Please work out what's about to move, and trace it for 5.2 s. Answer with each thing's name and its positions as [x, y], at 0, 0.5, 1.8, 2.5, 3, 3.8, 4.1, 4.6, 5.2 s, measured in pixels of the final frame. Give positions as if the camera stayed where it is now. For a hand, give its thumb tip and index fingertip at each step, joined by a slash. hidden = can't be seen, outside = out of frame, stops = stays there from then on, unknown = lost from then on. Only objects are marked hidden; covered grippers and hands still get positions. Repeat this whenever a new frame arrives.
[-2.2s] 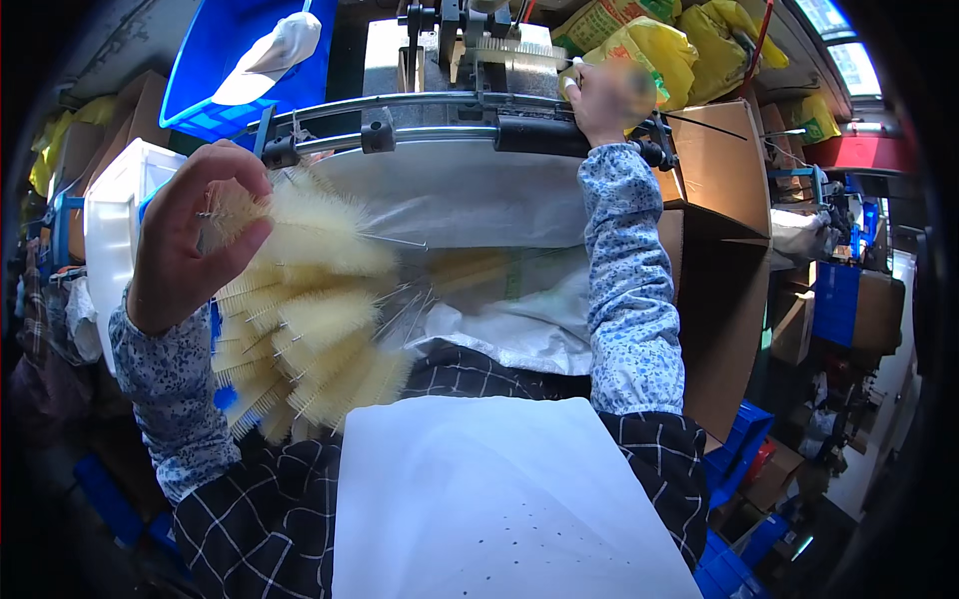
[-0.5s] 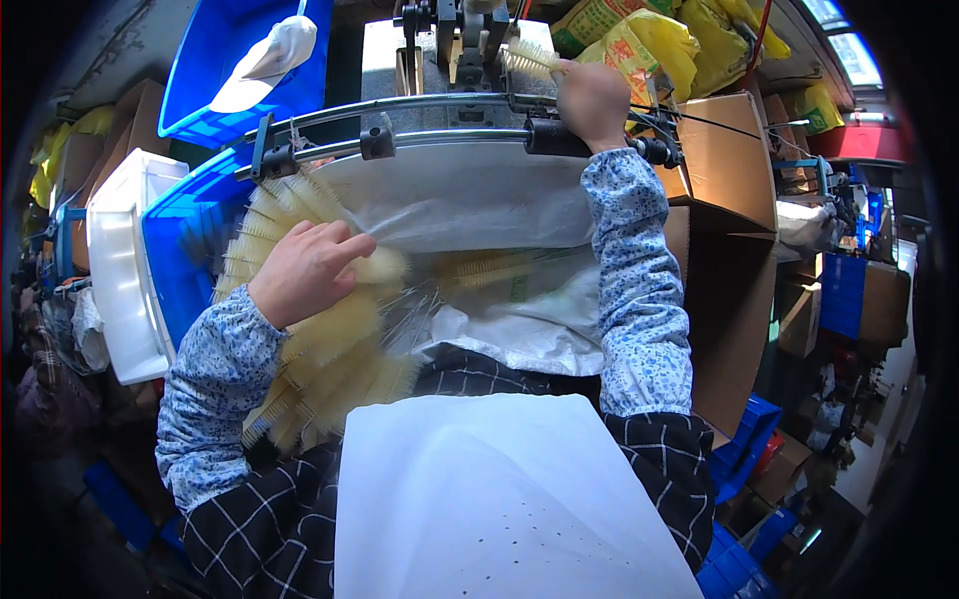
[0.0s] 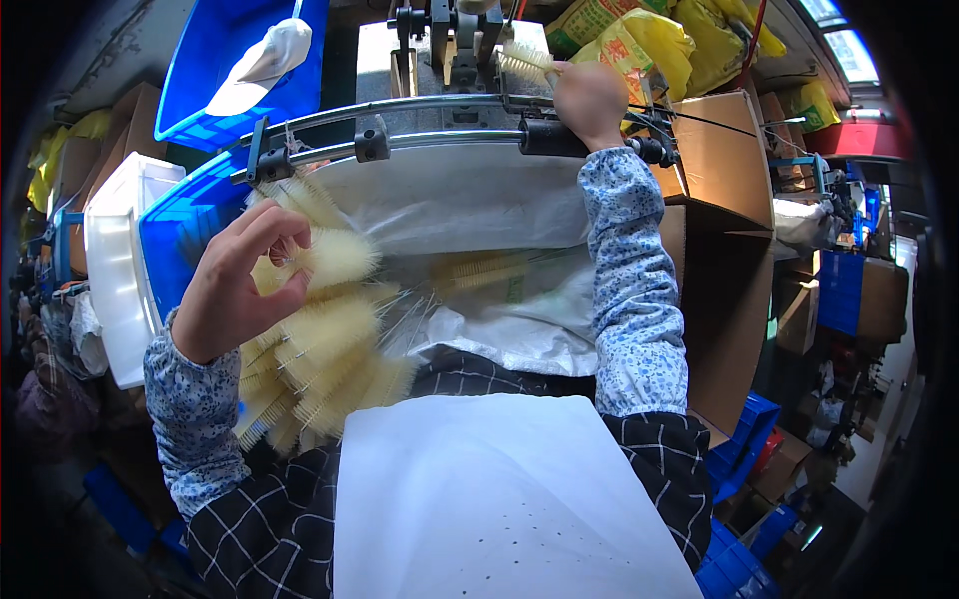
cream bottle brush: [530, 61] [526, 62] [503, 58] [503, 55] [517, 56] [514, 58] [513, 56] [512, 57] [491, 54]
cream bottle brush: [327, 259] [348, 263] hidden hidden hidden hidden hidden hidden hidden
sliding carriage with black handle: [553, 138] [553, 138] hidden hidden [555, 130] [543, 131] [539, 131] [533, 133] [515, 133]
left hand: [298, 275]/[302, 243] [317, 281]/[324, 249] [675, 172]/[679, 109] [652, 174]/[669, 119] [651, 171]/[668, 116] [649, 168]/[667, 115] [648, 166]/[666, 113] [651, 171]/[665, 115] [668, 182]/[655, 115]
right hand: [557, 80]/[551, 65] [563, 63]/[544, 53] [527, 78]/[521, 57] [530, 67]/[534, 32] [561, 93]/[579, 61] [557, 94]/[587, 59] [558, 91]/[589, 57] [559, 93]/[574, 66] [546, 89]/[555, 65]

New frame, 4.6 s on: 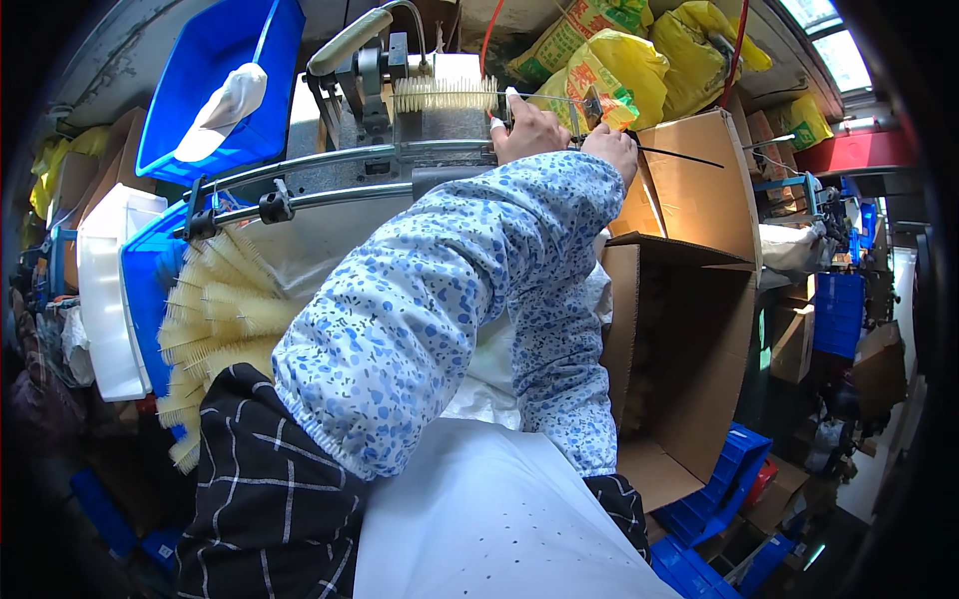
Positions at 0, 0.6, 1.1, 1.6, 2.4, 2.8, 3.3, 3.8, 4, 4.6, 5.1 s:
cream bottle brush: [447, 94] [426, 93] [404, 96] [378, 87] [483, 86] [494, 87] [547, 76] [465, 296] [444, 304] [417, 298] [438, 301]
sliding carriage with black handle: [444, 180] [431, 180] [409, 184] [376, 178] [458, 172] [499, 172] stops
left hand: [605, 206]/[623, 142] [622, 218]/[609, 143] [610, 209]/[586, 142] [597, 195]/[571, 132] [684, 189]/[672, 134] [294, 346]/[319, 277] [209, 427]/[211, 359] [346, 312]/[373, 260] [389, 265]/[406, 233] [420, 218]/[417, 239] [426, 231]/[437, 240]
right hand: [497, 128]/[514, 97] [482, 125]/[493, 97] [454, 125]/[465, 105] [435, 117]/[443, 97] [534, 116]/[543, 95] [568, 96]/[554, 85] [610, 94]/[607, 88] [490, 378]/[472, 395] [467, 393]/[447, 408] [444, 401]/[422, 410] [446, 394]/[425, 407]

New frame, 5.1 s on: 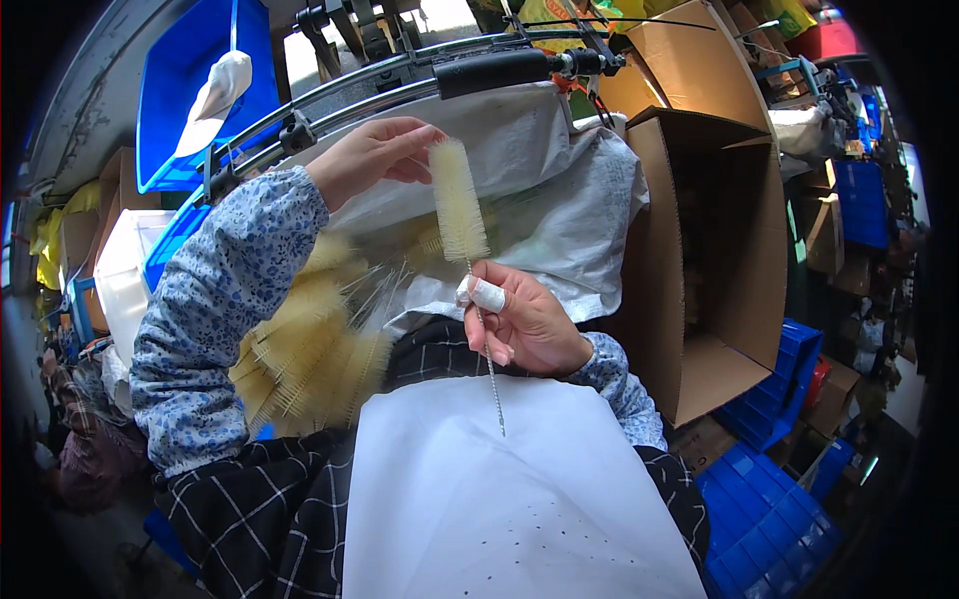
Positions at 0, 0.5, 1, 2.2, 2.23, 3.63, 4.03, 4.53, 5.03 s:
cream bottle brush: [458, 202] [440, 207] [452, 229] [452, 229] [452, 229] hidden hidden hidden hidden
cream bottle brush: hidden hidden [309, 263] [434, 14] [435, 14] [424, 13] [423, 13] [453, 10] [434, 13]
sliding carriage with black handle: [491, 73] [491, 73] [491, 73] [491, 73] [491, 73] [478, 75] [467, 73] [483, 71] [471, 78]
left hand: [430, 129]/[443, 142] [410, 133]/[408, 147] [289, 287]/[306, 246] [278, 353]/[272, 318] [278, 350]/[272, 319] [465, 97]/[433, 92] [463, 94]/[433, 91] [461, 95]/[434, 91] [303, 328]/[295, 269]
right hand: [484, 276]/[465, 295] [487, 285]/[478, 296] [533, 213]/[523, 185] [460, 17]/[438, 10] [460, 18]/[438, 10] [442, 16]/[432, 13] [449, 11]/[426, 8] [501, 21]/outside [489, 21]/[495, 1]

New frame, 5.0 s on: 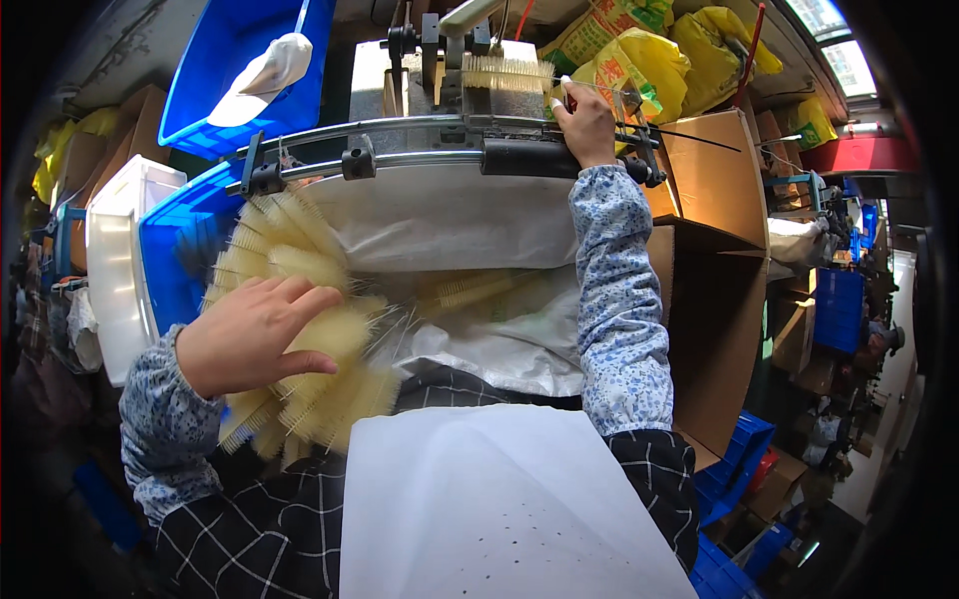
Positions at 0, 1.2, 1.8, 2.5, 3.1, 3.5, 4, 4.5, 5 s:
cream bottle brush: [508, 75] [479, 69] [567, 84] [474, 290] [474, 290] [474, 290] [474, 290] [474, 290] hidden
cream bottle brush: [327, 332] [294, 342] [339, 284] [518, 103] [515, 81] [509, 72] [528, 75] [499, 71] [435, 64]
cream bottle brush: hidden hidden hidden hidden [315, 332] [310, 324] [302, 324] [299, 335] [346, 338]
sliding carriage with black handle: [530, 157] [497, 155] [539, 159] [539, 159] [539, 159] [539, 159] [539, 159] [514, 153] [449, 148]
left hand: [337, 361]/[336, 299] [231, 365]/[225, 349] [265, 298]/[267, 265] [305, 341]/[305, 290] [295, 360]/[304, 325] [253, 361]/[259, 335] [246, 361]/[248, 334] [254, 372]/[247, 344] [290, 379]/[287, 344]
right hand: [556, 101]/[566, 83] [525, 95]/[535, 77] [631, 103]/[627, 98] [530, 133]/[528, 109] [532, 94]/[533, 78] [530, 80]/[521, 65] [572, 100]/[589, 76] [545, 95]/[556, 76] [485, 87]/[495, 73]

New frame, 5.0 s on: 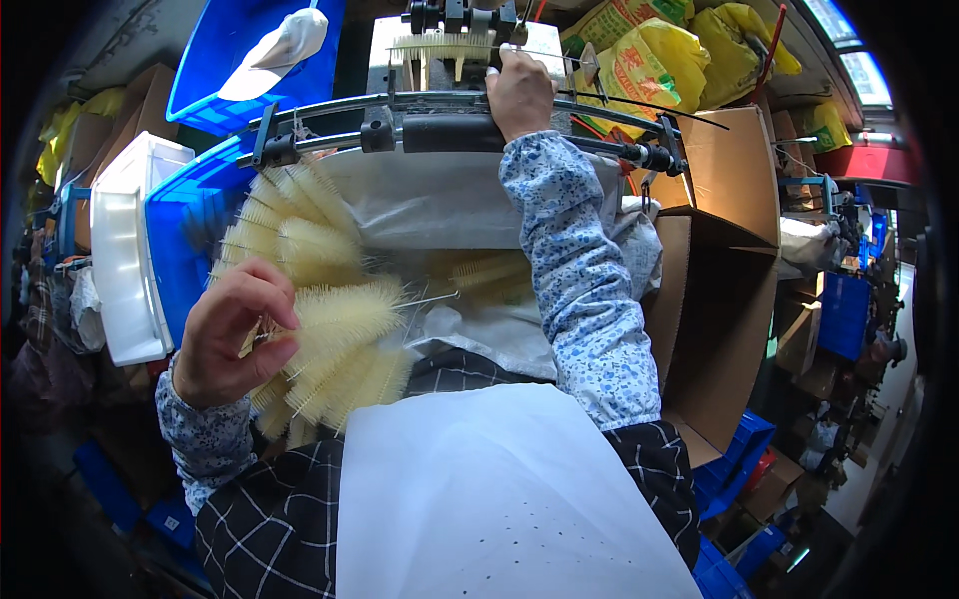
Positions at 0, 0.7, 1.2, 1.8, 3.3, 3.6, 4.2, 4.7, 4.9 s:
cream bottle brush: [444, 48] [546, 54] [557, 173] [473, 279] stops
cream bottle brush: [342, 314] [299, 298] [347, 276] [538, 72] [535, 60] [519, 57] [450, 49] [476, 54] [530, 59]
cream bottle brush: hidden hidden hidden [347, 290] [356, 286] [318, 286] [310, 294] [298, 291] [294, 284]
sliding carriage with black handle: [453, 132] [556, 140] [550, 145] [550, 145] [550, 145] [536, 140] [462, 134] [491, 137] [545, 142]
left hand: [288, 352]/[285, 319] [234, 320]/[230, 289] [271, 269]/[285, 225] [313, 315]/[323, 280] [340, 308]/[357, 275] [302, 312]/[312, 274] [274, 330]/[283, 279] [259, 328]/[265, 281] [245, 322]/[247, 272]
right hand: [492, 72]/[503, 58] [593, 76]/[599, 64] [633, 176]/[628, 140] [558, 87]/[555, 69] [581, 88]/[596, 65] [567, 83]/[578, 63] [501, 73]/[512, 57] [531, 77]/[540, 61] [579, 80]/[586, 66]

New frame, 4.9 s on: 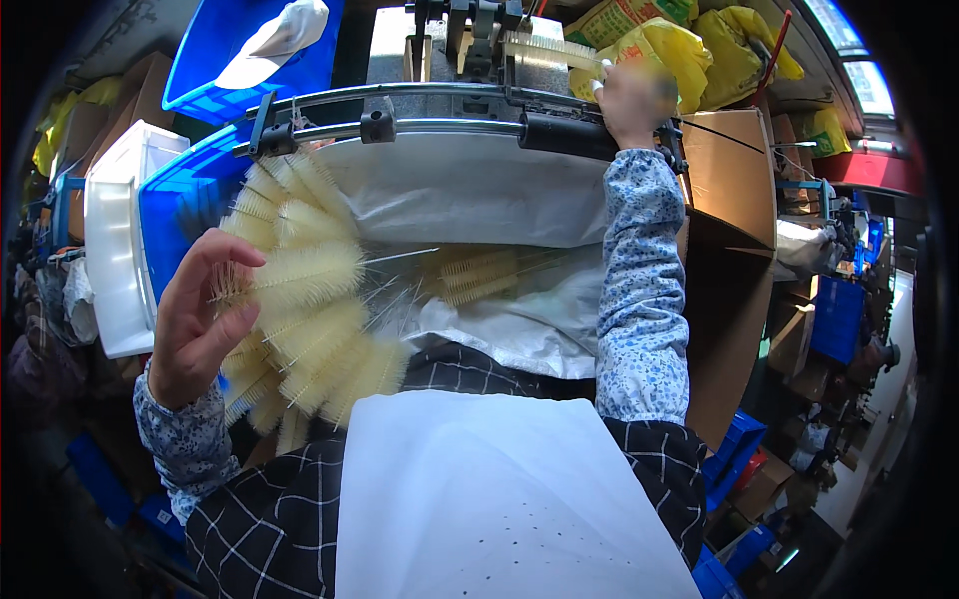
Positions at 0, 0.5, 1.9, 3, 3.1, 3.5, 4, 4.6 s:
cream bottle brush: [551, 52] [608, 100] [483, 277] stops
cream bottle brush: [304, 274] [346, 279] [545, 56] [534, 47] [525, 47] [457, 35] [502, 44] [602, 71]
cream bottle brush: hidden hidden [317, 303] [346, 303] [347, 303] [368, 301] [350, 298] [354, 281]
sliding carriage with black handle: [568, 136] [570, 140] [570, 140] [552, 131] [543, 130] [467, 122] [519, 128] [584, 137]
left hand: [248, 317]/[252, 260] [279, 292]/[305, 225] [294, 335]/[293, 297] [321, 340]/[316, 297] [320, 341]/[315, 297] [339, 340]/[336, 295] [318, 335]/[314, 292] [307, 313]/[309, 274]
right hand: [597, 77]/[605, 63] [675, 138]/[670, 120] [565, 70]/[560, 54] [581, 78]/[591, 58] [572, 77]/[583, 57] [506, 64]/[518, 46] [554, 73]/[562, 58] [660, 107]/[656, 93]

